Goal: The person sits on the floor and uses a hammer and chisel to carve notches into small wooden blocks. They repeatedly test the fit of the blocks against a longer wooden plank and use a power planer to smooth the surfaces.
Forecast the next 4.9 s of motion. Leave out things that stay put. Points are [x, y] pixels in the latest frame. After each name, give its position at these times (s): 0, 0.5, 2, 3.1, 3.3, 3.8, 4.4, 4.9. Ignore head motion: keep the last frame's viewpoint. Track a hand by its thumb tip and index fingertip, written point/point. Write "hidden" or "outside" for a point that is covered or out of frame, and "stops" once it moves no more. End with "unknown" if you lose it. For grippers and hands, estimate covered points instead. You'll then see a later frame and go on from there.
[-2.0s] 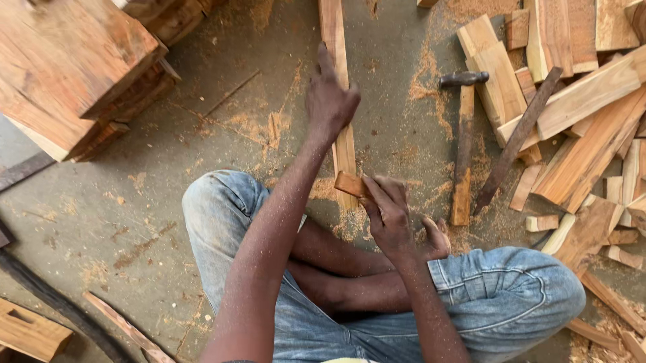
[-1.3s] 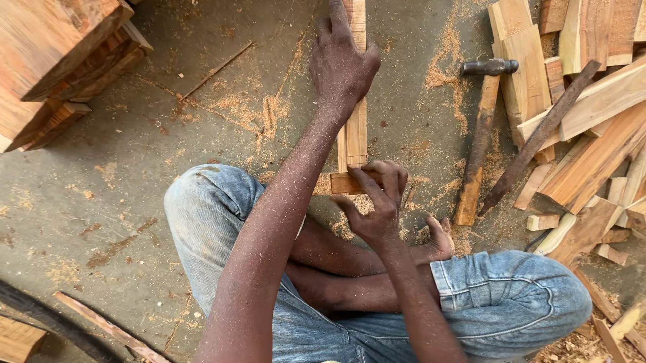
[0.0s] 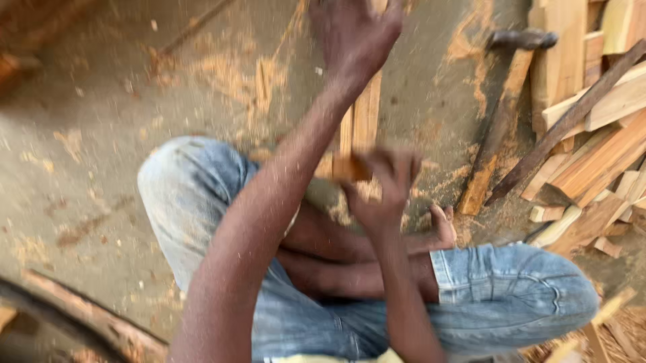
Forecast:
long wooden plank: [365, 61] [355, 54] [366, 71] [379, 62] [381, 56] [382, 49] [385, 50] [387, 45]
small wooden marking gauge block: [355, 166] [346, 136] outside outside outside outside outside outside
left hand: outside outside/[360, 10] [388, 123]/[351, 59] [413, 46]/outside [415, 45]/outside [411, 51]/outside [408, 55]/outside [410, 54]/outside
right hand: [323, 178]/[354, 147] [320, 159]/[349, 123] outside outside outside outside outside outside

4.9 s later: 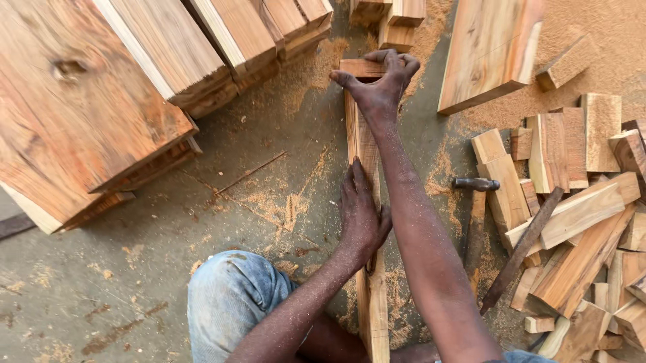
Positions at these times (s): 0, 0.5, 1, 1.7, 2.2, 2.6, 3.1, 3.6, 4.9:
long wooden plank: [370, 202] [369, 216] [368, 241] [433, 249] [362, 195] [350, 189] [355, 200] [353, 199] [374, 228]
small wooden marking gauge block: [362, 69] [372, 67] [499, 287] [547, 316] [420, 279] [399, 308] [376, 325] [371, 307] [406, 184]
left hand: [387, 207]/[352, 163] [396, 208]/[355, 167] [387, 225]/[353, 182] [430, 250]/[464, 240] [357, 230]/[382, 213] [370, 227]/[354, 181] [364, 199]/[335, 160] [363, 188]/[343, 161] [397, 252]/[356, 214]
right hand: [333, 75]/[373, 60] [330, 68]/[367, 57] [500, 282]/[509, 258] [588, 344]/[553, 306] [429, 283]/[417, 268] [377, 320]/[399, 291] [345, 342]/[377, 313] [339, 322]/[373, 297] [381, 193]/[409, 174]

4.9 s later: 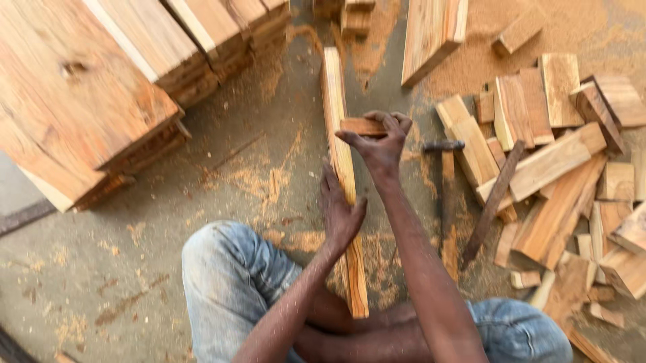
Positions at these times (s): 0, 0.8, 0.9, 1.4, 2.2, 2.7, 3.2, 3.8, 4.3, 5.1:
long wooden plank: [344, 176] [347, 153] [349, 156] [345, 156] [348, 166] [349, 188] stops
small wooden marking gauge block: [363, 126] [332, 44] [335, 51] [328, 39] [410, 96] [510, 268] [608, 338] [523, 307] [522, 304] [516, 304]
left hand: [365, 194]/[322, 160] [355, 145]/[325, 103] [354, 146]/[325, 104] [355, 147]/[324, 105] [359, 141]/[330, 102] [444, 221]/[446, 200] [580, 344]/[602, 323] [517, 302]/[524, 298] [519, 286]/[522, 288] [514, 285]/[517, 285]
right hand: [338, 135]/[367, 118] [308, 59]/[344, 42] [308, 61]/[343, 44] [304, 48]/[340, 30] [400, 96]/[414, 84] [540, 277]/[493, 261] outside/[573, 341] [486, 327]/[501, 325] outside outside

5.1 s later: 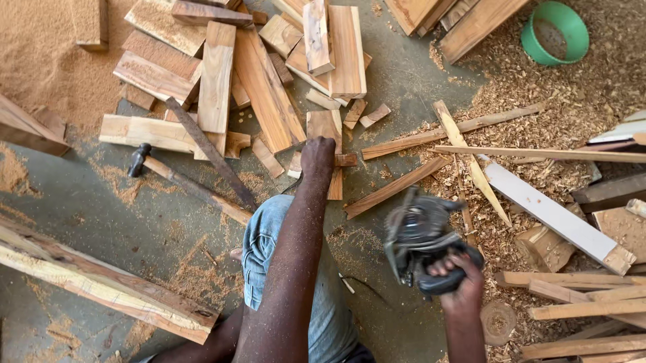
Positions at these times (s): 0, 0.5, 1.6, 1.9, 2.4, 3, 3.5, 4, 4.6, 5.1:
small wooden marking gauge block: [341, 160] [341, 161] hidden hidden [341, 164] [341, 155] [321, 158] [327, 176] [337, 162] [334, 163]
black and yellow power saw: [426, 242] [394, 189] [378, 185] [378, 181] [380, 171] [458, 238] [464, 244] [468, 242] [447, 229] [383, 197]
left hand: [324, 152]/[328, 148] [329, 153]/[330, 152] [325, 161]/[333, 149] [327, 165]/[330, 158] [326, 163]/[329, 159] [329, 153]/[330, 152] [321, 176]/[325, 153] [308, 197]/[309, 171] [322, 160]/[326, 153] [323, 160]/[324, 154]
right hand: [453, 259]/[452, 254] [405, 200]/[406, 197] [391, 180]/[393, 183] [391, 175]/[395, 179] [397, 171]/[403, 168] [500, 270]/[497, 265] [497, 266]/[483, 252] [495, 262]/[489, 251] [481, 245]/[478, 232] [401, 197]/[403, 201]

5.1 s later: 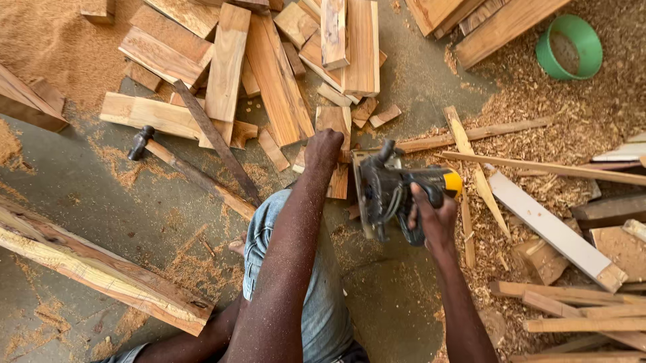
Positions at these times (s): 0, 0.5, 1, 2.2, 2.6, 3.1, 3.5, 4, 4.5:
long wooden plank: [91, 264] [91, 264] [91, 264] [91, 264] [91, 264] [91, 264] [91, 264] [91, 264] [54, 262]
small wooden marking gauge block: [344, 156] hidden hidden [347, 156] [329, 148] [234, 261] [133, 330] [87, 342] [122, 290]
black and yellow power saw: [400, 192] [393, 188] [390, 183] [452, 203] [466, 229] [461, 216] stops
left hand: [334, 152]/[336, 147] [334, 150]/[339, 149] [335, 152]/[342, 148] [335, 150]/[338, 148] [335, 169]/[317, 127] [225, 287]/[200, 208] [103, 336]/[107, 285] [94, 355]/[65, 350] [129, 270]/[74, 278]
right hand: [415, 192]/[415, 197] [403, 183]/[404, 189] [401, 180]/[403, 188] [487, 222]/[477, 216] [493, 255]/[483, 247] [423, 240]/[418, 232] [260, 304]/[284, 262] [110, 348]/[83, 318] [135, 246]/[105, 286]

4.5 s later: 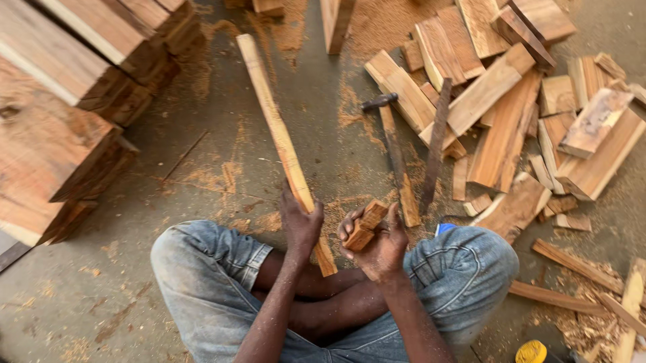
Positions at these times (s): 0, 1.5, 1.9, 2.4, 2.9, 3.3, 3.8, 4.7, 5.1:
long wooden plank: [286, 156] [284, 158] [280, 161] [274, 155] [284, 162] [301, 137] [303, 13] [293, 8] [293, 8]
small wooden marking gauge block: [365, 225] [368, 212] [365, 217] [362, 221] [359, 224] [359, 211] [363, 217] [356, 222] [359, 221]
shorter wooden plank with pale edge: [89, 26] [89, 26] [89, 26] [89, 26] [89, 26] [89, 26] [89, 26] [122, 64] [243, 151]
left hand: [320, 199]/[284, 176] [324, 221]/[289, 199] [327, 254]/[288, 223] [320, 257]/[291, 227] [322, 235]/[284, 205] [327, 212]/[296, 179] [334, 79]/[299, 48] [202, 126]/[173, 101] [280, 188]/[261, 185]
right hand: [399, 204]/[358, 213] [397, 207]/[370, 196] [394, 210]/[370, 196] [383, 213]/[368, 202] [378, 211]/[362, 204] [382, 207]/[364, 196] [386, 208]/[362, 202] [374, 211]/[359, 204] [379, 216]/[364, 206]

